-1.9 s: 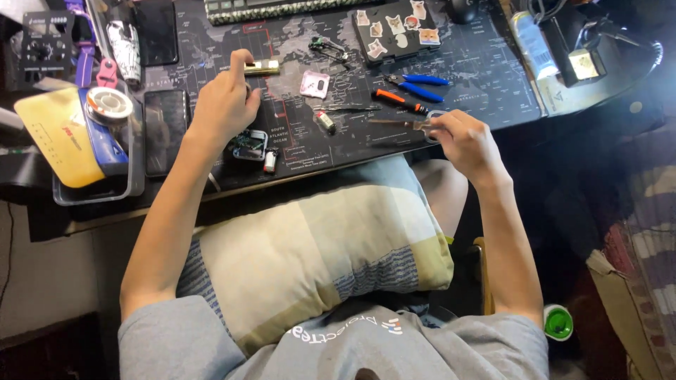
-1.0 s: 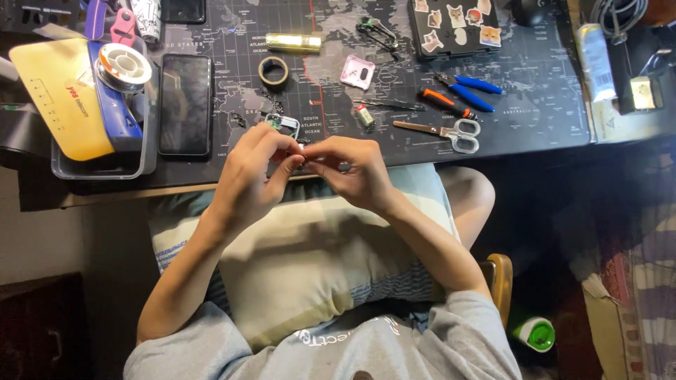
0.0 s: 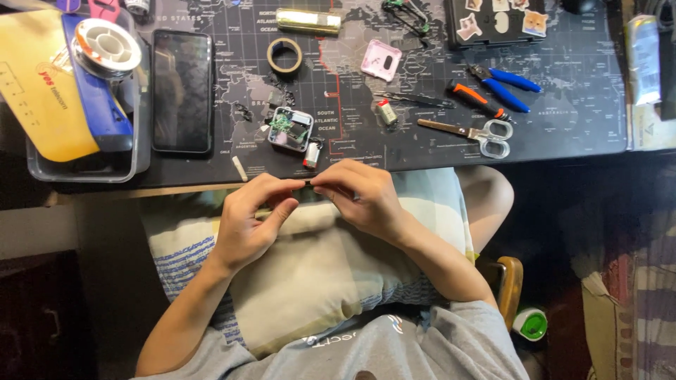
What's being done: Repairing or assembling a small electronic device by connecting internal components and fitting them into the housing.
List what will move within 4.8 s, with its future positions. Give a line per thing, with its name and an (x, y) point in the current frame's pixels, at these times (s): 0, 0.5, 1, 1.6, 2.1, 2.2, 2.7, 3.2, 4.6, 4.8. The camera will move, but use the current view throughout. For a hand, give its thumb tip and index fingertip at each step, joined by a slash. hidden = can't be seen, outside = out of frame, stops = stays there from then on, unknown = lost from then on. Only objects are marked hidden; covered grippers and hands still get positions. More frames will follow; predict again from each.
small piece of black tape: (307, 184) (305, 187) (303, 173) (307, 168) (307, 167) (307, 167) (311, 164) stops
left hand: (297, 195)/(303, 182) (296, 187)/(299, 189) (301, 174)/(296, 163) (297, 163)/(296, 165) (296, 160)/(295, 162) (296, 160)/(295, 162) (296, 159)/(295, 159) (303, 160)/(301, 154) (299, 156)/(300, 154) (299, 156)/(300, 154)
right hand: (317, 181)/(312, 181) (313, 186)/(305, 183) (316, 170)/(316, 171) (318, 166)/(320, 168) (319, 165)/(320, 168) (320, 165)/(320, 168) (314, 165)/(324, 161) (320, 161)/(324, 160) stops

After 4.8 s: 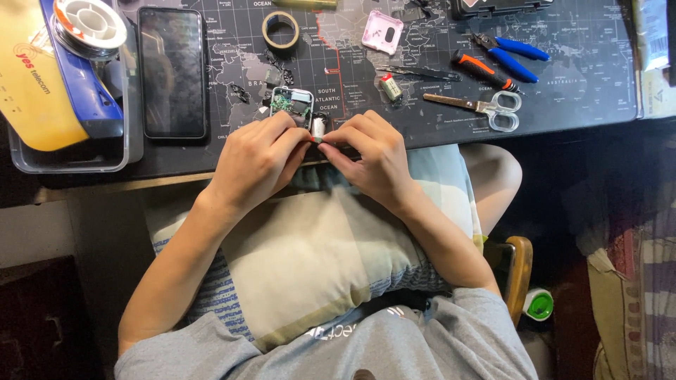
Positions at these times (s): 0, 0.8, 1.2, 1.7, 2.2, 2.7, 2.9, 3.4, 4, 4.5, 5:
small white battery with wires: (318, 130) (318, 124) (315, 129) (314, 124) (312, 119) (311, 114) stops
small piece of black tape: (317, 145) (318, 137) (316, 131) (314, 125) stops
left hand: (301, 139)/(302, 137) (305, 134)/(304, 133) (307, 128)/(306, 128) (302, 120)/(302, 126) (311, 118)/(299, 122) (305, 116)/(302, 118) (303, 114)/(302, 115) (311, 122)/(308, 109) (311, 126)/(311, 115) stops
right hand: (324, 140)/(325, 139) (324, 136)/(324, 129) (322, 129)/(325, 124) (321, 125)/(324, 122) (321, 119)/(323, 115) (320, 119)/(321, 115) (321, 117)/(322, 114) (321, 118)/(322, 115) (323, 123)/(324, 125) (322, 119)/(324, 120) (320, 122)/(326, 119)

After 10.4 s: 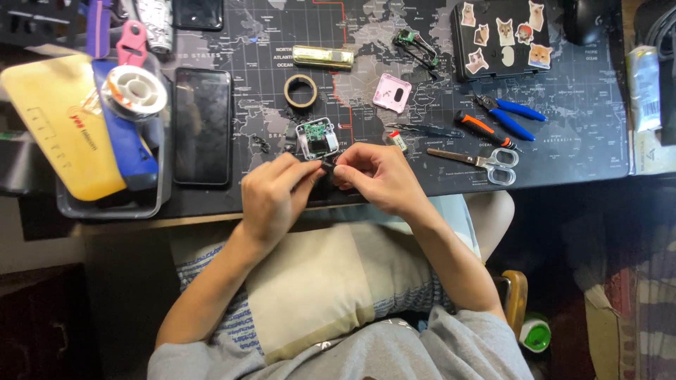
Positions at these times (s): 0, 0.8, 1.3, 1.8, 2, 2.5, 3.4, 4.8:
right hand: (335, 170)/(333, 171) (334, 170)/(332, 171) (331, 165)/(329, 164) (331, 163)/(328, 160) (330, 165)/(328, 162) (329, 168)/(327, 164) (337, 159)/(330, 148) (338, 161)/(326, 153)

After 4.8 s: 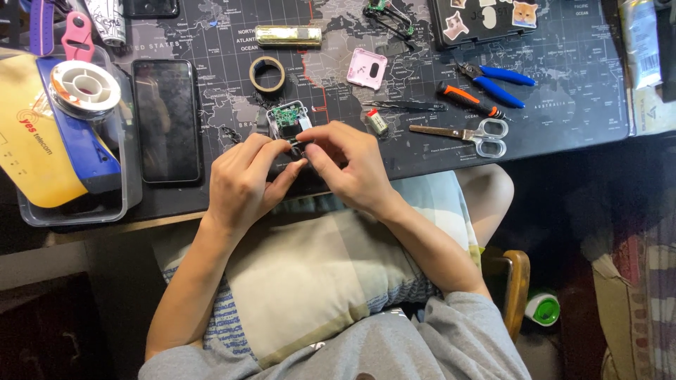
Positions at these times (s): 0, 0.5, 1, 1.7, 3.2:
left hand: (297, 156)/(287, 146) (300, 155)/(289, 146) (303, 155)/(290, 143) (298, 156)/(290, 150) (283, 150)/(290, 150)
right hand: (311, 145)/(299, 138) (299, 144)/(295, 145) (303, 142)/(299, 146) (313, 157)/(305, 154) (307, 155)/(306, 145)

